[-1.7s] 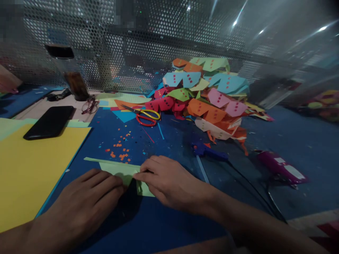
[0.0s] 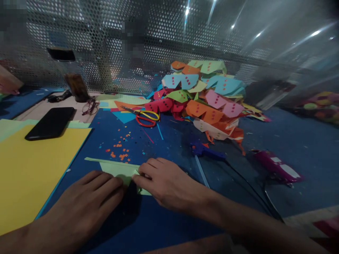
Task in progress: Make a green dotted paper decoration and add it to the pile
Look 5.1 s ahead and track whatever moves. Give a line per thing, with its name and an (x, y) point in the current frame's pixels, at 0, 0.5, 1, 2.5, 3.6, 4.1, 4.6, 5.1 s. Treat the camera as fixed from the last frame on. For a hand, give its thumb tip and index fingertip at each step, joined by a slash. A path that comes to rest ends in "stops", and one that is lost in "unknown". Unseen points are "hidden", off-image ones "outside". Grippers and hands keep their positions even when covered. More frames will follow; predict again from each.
left hand: (113, 193)/(126, 193) (115, 193)/(125, 193) (115, 194)/(125, 194) (113, 196)/(122, 198) stops
right hand: (142, 183)/(138, 183) (142, 185)/(137, 185) (141, 186)/(139, 188) (137, 196)/(136, 197) (141, 183)/(134, 182) (144, 182)/(134, 179) (144, 181)/(137, 180) (145, 187)/(142, 189)

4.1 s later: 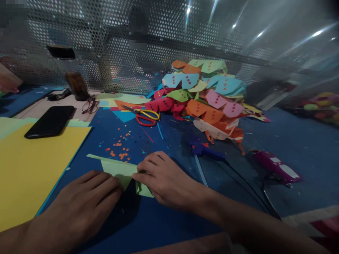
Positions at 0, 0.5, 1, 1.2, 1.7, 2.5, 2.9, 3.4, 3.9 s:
left hand: (114, 192)/(121, 198) (113, 193)/(120, 198) (113, 193)/(120, 198) (112, 192)/(120, 198) (114, 192)/(128, 191) (129, 194)/(138, 183) (131, 197)/(138, 183) (135, 213)/(142, 188) (128, 228)/(139, 192)
right hand: (143, 181)/(133, 177) (143, 180)/(136, 179) (144, 186)/(142, 188) (143, 191)/(142, 193) (146, 166)/(144, 166) (145, 168)/(145, 169) (145, 169)/(145, 169) stops

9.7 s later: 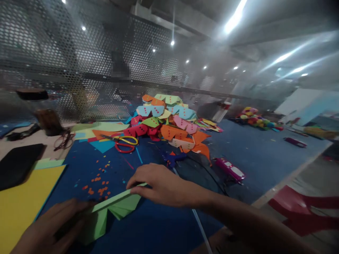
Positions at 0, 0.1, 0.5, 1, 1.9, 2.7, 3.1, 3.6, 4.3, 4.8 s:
light green folded paper decoration: (108, 207) (107, 206) (106, 208) (106, 209) (100, 206) (98, 198) (98, 202) (96, 210) stops
right hand: (130, 192)/(126, 191) (130, 192)/(128, 192) (128, 192)/(130, 194) (130, 191)/(129, 196) (127, 180)/(129, 183) (116, 162)/(121, 163) (108, 167)/(124, 170) (109, 170)/(120, 175) (114, 172)/(116, 175) (115, 171)/(116, 173)

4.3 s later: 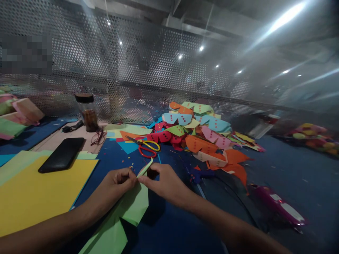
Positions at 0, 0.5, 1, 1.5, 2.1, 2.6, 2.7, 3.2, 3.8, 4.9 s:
light green folded paper decoration: (121, 212) (121, 213) (122, 212) (126, 210) (129, 208) (131, 210) (132, 209) (133, 211) (134, 210) (135, 204)
left hand: (141, 179)/(132, 187) (142, 181)/(134, 187) (141, 179)/(132, 186) (141, 177)/(136, 186) (140, 178)/(134, 185) (141, 179)/(139, 184) (142, 179)/(137, 185) (141, 183)/(132, 194) (143, 190)/(135, 197) (143, 188)/(134, 196)
right hand: (139, 178)/(140, 181) (140, 177)/(141, 180) (139, 176)/(142, 178) (139, 180)/(137, 179) (138, 181)/(135, 177) (140, 176)/(142, 178) (140, 175)/(142, 177) (139, 175)/(141, 180) (139, 175)/(143, 181) (141, 170)/(146, 178)

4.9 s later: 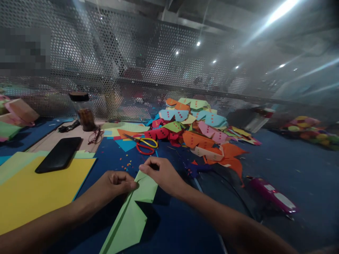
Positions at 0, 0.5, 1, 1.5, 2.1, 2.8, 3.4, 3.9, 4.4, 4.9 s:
light green folded paper decoration: (133, 199) (134, 196) (134, 198) (136, 196) (135, 195) (127, 168) (129, 168) stops
right hand: (139, 166)/(143, 174) (140, 164)/(145, 172) (139, 166)/(144, 174) (140, 167)/(144, 175) (139, 169)/(145, 176) (141, 182)/(126, 178) (128, 193)/(126, 193) (128, 195)/(127, 196) (128, 197)/(127, 198) (126, 201)/(127, 199)

